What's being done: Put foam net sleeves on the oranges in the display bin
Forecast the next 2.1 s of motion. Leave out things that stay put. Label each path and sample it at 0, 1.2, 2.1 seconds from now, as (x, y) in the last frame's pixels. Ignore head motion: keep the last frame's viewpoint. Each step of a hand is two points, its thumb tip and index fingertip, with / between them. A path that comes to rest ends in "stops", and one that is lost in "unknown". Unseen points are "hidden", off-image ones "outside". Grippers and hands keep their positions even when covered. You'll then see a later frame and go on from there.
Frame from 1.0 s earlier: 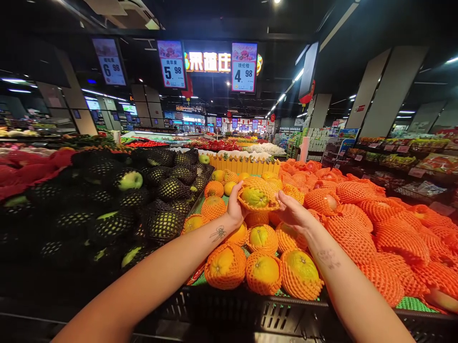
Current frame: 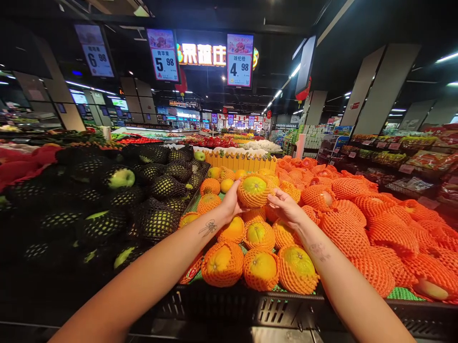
yellow-green orange: (254, 190) (262, 195) (283, 182)
orange foam net sleeve: (252, 200) (254, 203) (272, 183)
right hand: (267, 196)/(270, 194) (264, 198)/(259, 192) (289, 182)/(285, 181)

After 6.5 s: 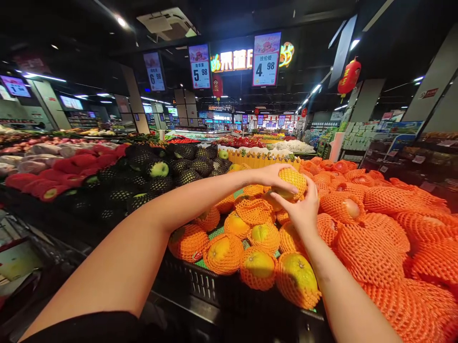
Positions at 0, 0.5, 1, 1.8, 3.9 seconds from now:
yellow-green orange: (289, 184) (235, 184) hidden hidden hidden
orange foam net sleeve: (295, 181) (237, 187) hidden hidden hidden
left hand: (294, 190)/(298, 175) (235, 193)/(243, 181) unknown
right hand: (274, 193)/(304, 173) (279, 188)/(312, 166) (267, 200)/(275, 185) (261, 226)/(265, 219) (269, 206)/(275, 190)

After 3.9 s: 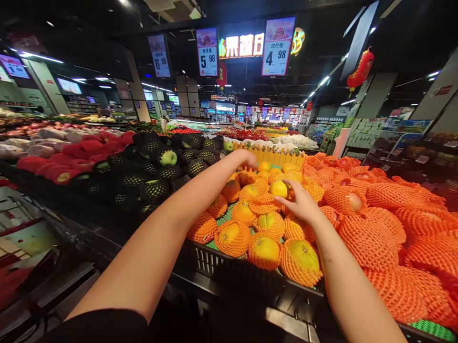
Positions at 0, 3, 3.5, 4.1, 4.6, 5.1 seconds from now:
orange: (279, 190) (281, 206) (281, 206) (283, 184) (290, 180) (291, 181)
orange foam net sleeve: hidden (287, 195) (285, 200) (287, 182) (289, 176) (291, 191)
right hand: (276, 197)/(282, 181) (290, 188)/(290, 195) (280, 190)/(291, 206) (290, 178)/(289, 178) (294, 177)/(295, 175) (299, 173)/(293, 176)

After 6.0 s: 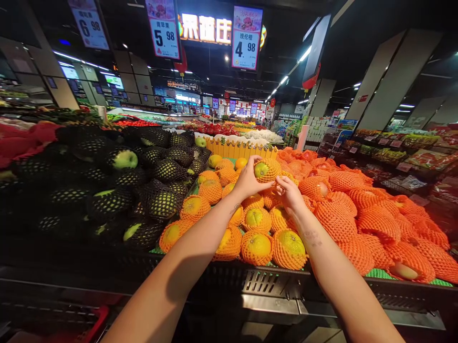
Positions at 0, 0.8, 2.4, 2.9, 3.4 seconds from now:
orange: (265, 171) (279, 179) hidden hidden hidden
orange foam net sleeve: (270, 172) (279, 179) hidden hidden hidden
left hand: (273, 182)/(262, 161) (279, 186)/(273, 158) (212, 171)/(218, 160) (232, 170)/(235, 162) (248, 180)/(248, 168)
right hand: (276, 176)/(279, 180) (285, 170)/(277, 172) (289, 168)/(294, 162) (286, 170)/(295, 165) (272, 181)/(268, 189)

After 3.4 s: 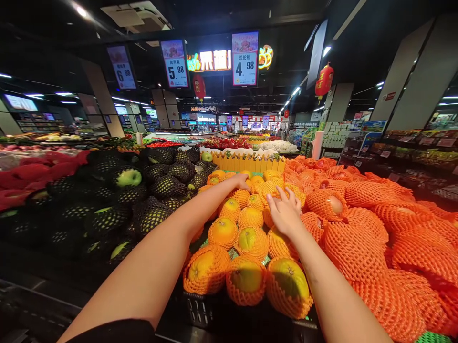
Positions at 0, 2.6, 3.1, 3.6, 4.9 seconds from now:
orange: hidden (268, 221) (265, 223) (270, 212) (266, 198)
orange foam net sleeve: hidden (270, 206) (267, 211) (269, 219) (266, 197)
right hand: (268, 196)/(266, 205) (269, 201)/(267, 195) (264, 203)/(260, 208) unknown

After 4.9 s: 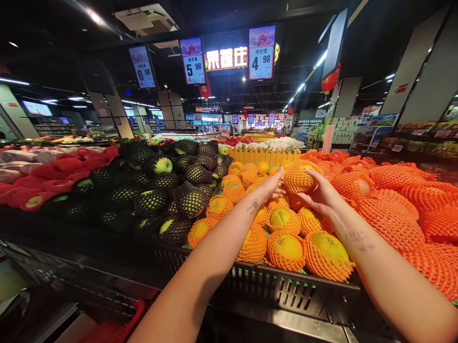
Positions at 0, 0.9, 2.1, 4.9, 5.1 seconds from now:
orange: (298, 179) (288, 171) (299, 179) hidden hidden
left hand: (286, 170)/(290, 183) (285, 162)/(287, 172) (290, 169)/(291, 173) unknown
right hand: (301, 170)/(298, 171) (299, 175)/(303, 175) (300, 171)/(296, 171) (329, 177)/(322, 169) (331, 177)/(325, 169)

